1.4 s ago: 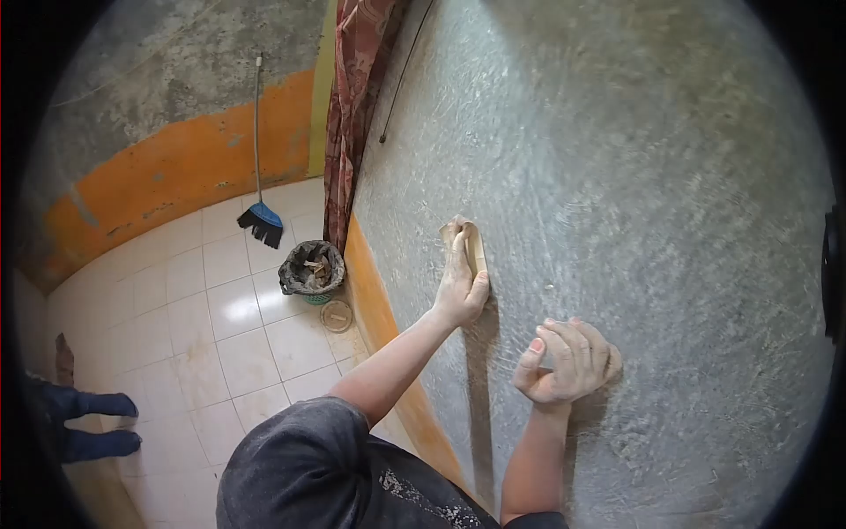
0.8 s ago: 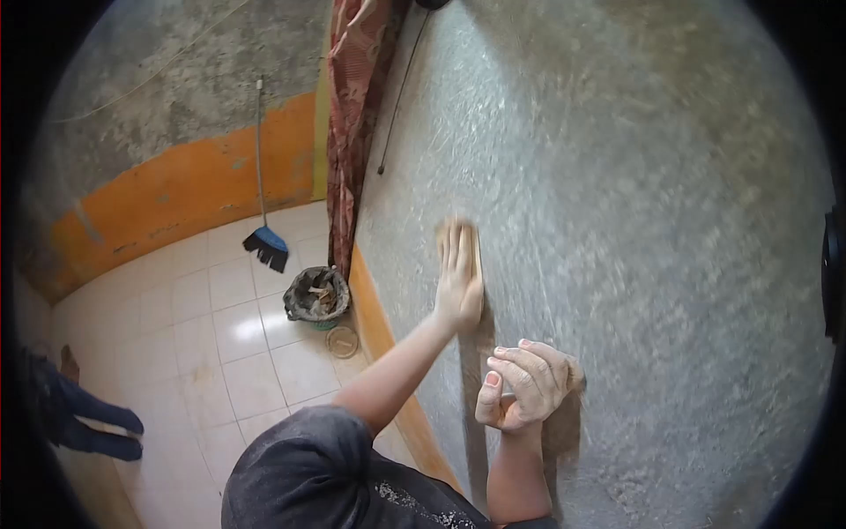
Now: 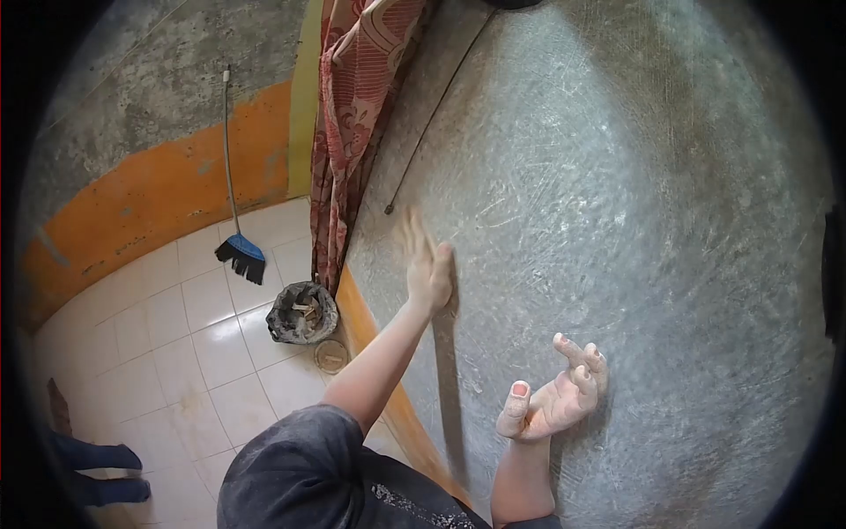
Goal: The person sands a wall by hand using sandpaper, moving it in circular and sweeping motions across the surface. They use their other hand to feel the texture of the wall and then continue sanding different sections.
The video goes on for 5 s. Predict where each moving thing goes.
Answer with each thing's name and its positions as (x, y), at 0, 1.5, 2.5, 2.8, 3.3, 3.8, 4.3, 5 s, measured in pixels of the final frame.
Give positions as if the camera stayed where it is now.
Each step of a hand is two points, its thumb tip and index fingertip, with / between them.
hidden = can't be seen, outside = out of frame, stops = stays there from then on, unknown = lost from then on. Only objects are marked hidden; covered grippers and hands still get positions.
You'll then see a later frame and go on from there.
beige sandpaper sheet: (416, 241) (474, 258) (672, 525) outside outside (615, 521) outside outside
left hand: (449, 246)/(414, 210) (511, 288)/(479, 223) outside/(673, 505) outside/(667, 519) (597, 482)/(662, 439) (570, 476)/(639, 440) (595, 499)/(649, 458) outside/(613, 505)
right hand: (524, 386)/(584, 361) (551, 384)/(552, 391) outside outside/(676, 523) (636, 518)/(661, 503) (608, 507)/(646, 504) (608, 527)/(641, 527) outside

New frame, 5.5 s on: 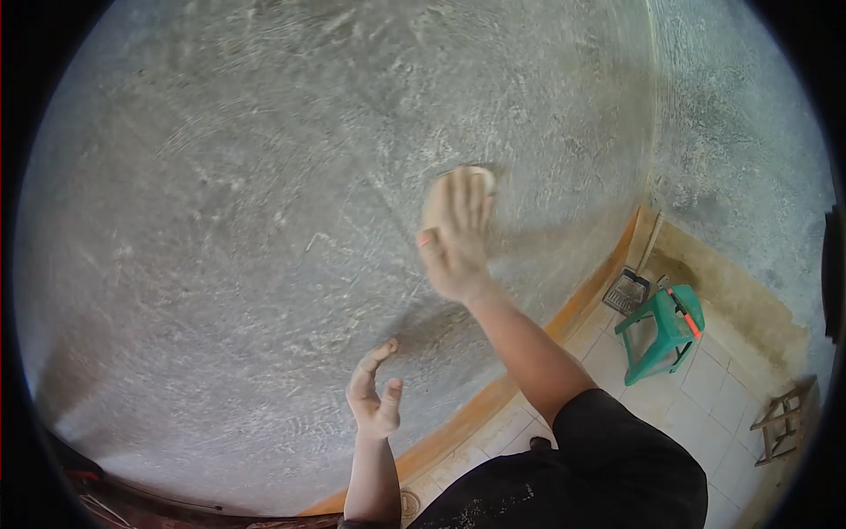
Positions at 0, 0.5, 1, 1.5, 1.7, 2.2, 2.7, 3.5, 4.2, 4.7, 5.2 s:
beige sandpaper sheet: (456, 204) (494, 171) (523, 170) (523, 159) (519, 224) (563, 171) (576, 165) (572, 119) (568, 187) (528, 120) (431, 99)
left hand: (401, 377)/(390, 349) (432, 322)/(421, 296) (459, 306)/(449, 282) (460, 309)/(454, 282) (469, 313)/(468, 286) (527, 254)/(517, 235) (548, 208)/(543, 199) (532, 205)/(537, 202) (534, 215)/(539, 209) (483, 214)/(478, 202) (382, 276)/(383, 220)
right hand: (421, 238)/(442, 182) (463, 205)/(472, 154) (499, 187)/(513, 148) (496, 168)/(520, 134) (501, 244)/(519, 205) (546, 191)/(555, 153) (560, 181)/(556, 152) (557, 133)/(553, 104) (552, 205)/(546, 173) (525, 149)/(497, 117) (451, 130)/(402, 133)

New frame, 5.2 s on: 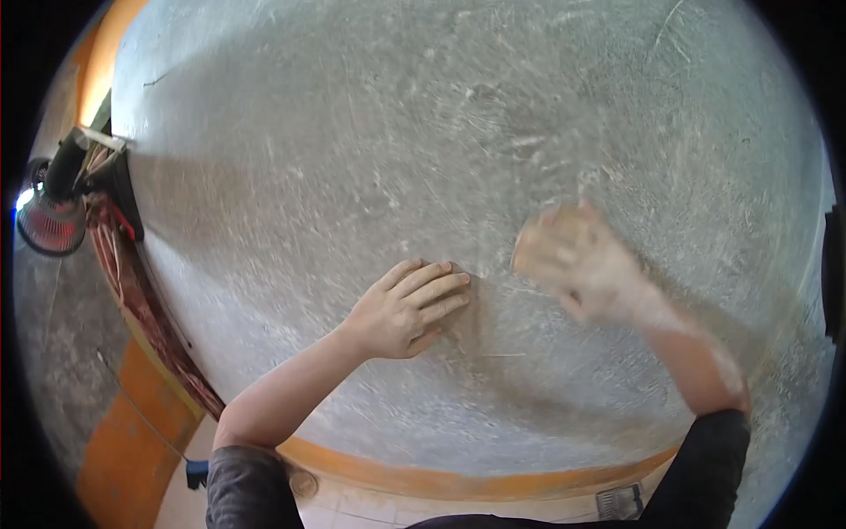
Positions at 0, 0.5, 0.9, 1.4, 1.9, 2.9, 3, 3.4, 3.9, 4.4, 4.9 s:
beige sandpaper sheet: (558, 245) (509, 153) (594, 179) (608, 242) (586, 284) (647, 184) (648, 171) (506, 219) (567, 165) (531, 198) (511, 228)
left hand: (437, 332)/(467, 301) (359, 303)/(385, 265) (378, 304)/(401, 260) (413, 291)/(425, 237) (502, 290)/(532, 238) (490, 249)/(490, 188) (478, 245)/(474, 183) (410, 246)/(406, 183) (406, 246)/(406, 184) stops
right hand: (557, 277)/(520, 255) (507, 167)/(477, 138) (561, 192)/(564, 161) (554, 236)/(572, 226) (591, 286)/(605, 237) (607, 222)/(613, 170) (620, 188)/(640, 141) (498, 239)/(508, 181) (514, 209)/(531, 152) (508, 235)/(503, 184) (502, 254)/(501, 204)

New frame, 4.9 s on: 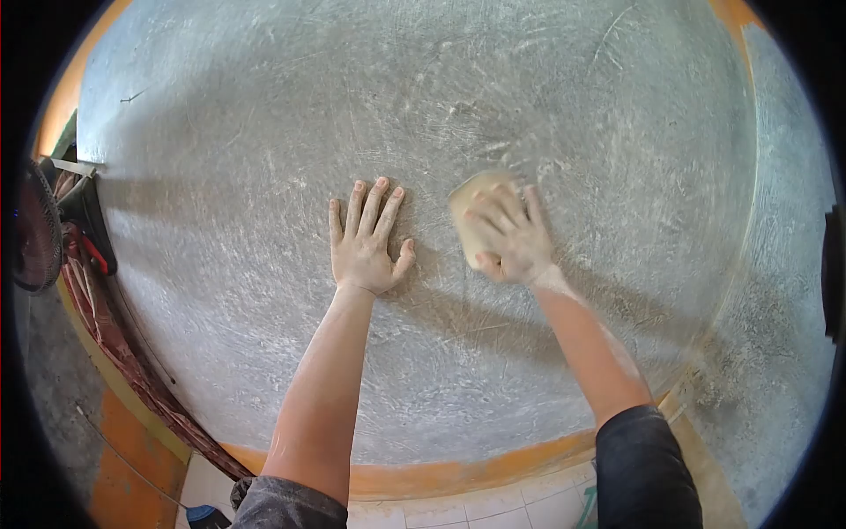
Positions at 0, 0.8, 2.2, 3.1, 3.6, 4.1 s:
beige sandpaper sheet: (488, 216) (619, 221) (638, 277) (604, 352) (635, 352) (645, 337)
left hand: (402, 243)/(396, 190) (459, 285)/(431, 235) (569, 355)/(559, 319) (541, 368)/(543, 377) (591, 360)/(589, 381) (611, 353)/(603, 379)
right hand: (484, 238)/(477, 198) (599, 229)/(615, 204) (620, 286)/(633, 264) (589, 353)/(610, 344) (617, 351)/(641, 346) (624, 341)/(653, 329)

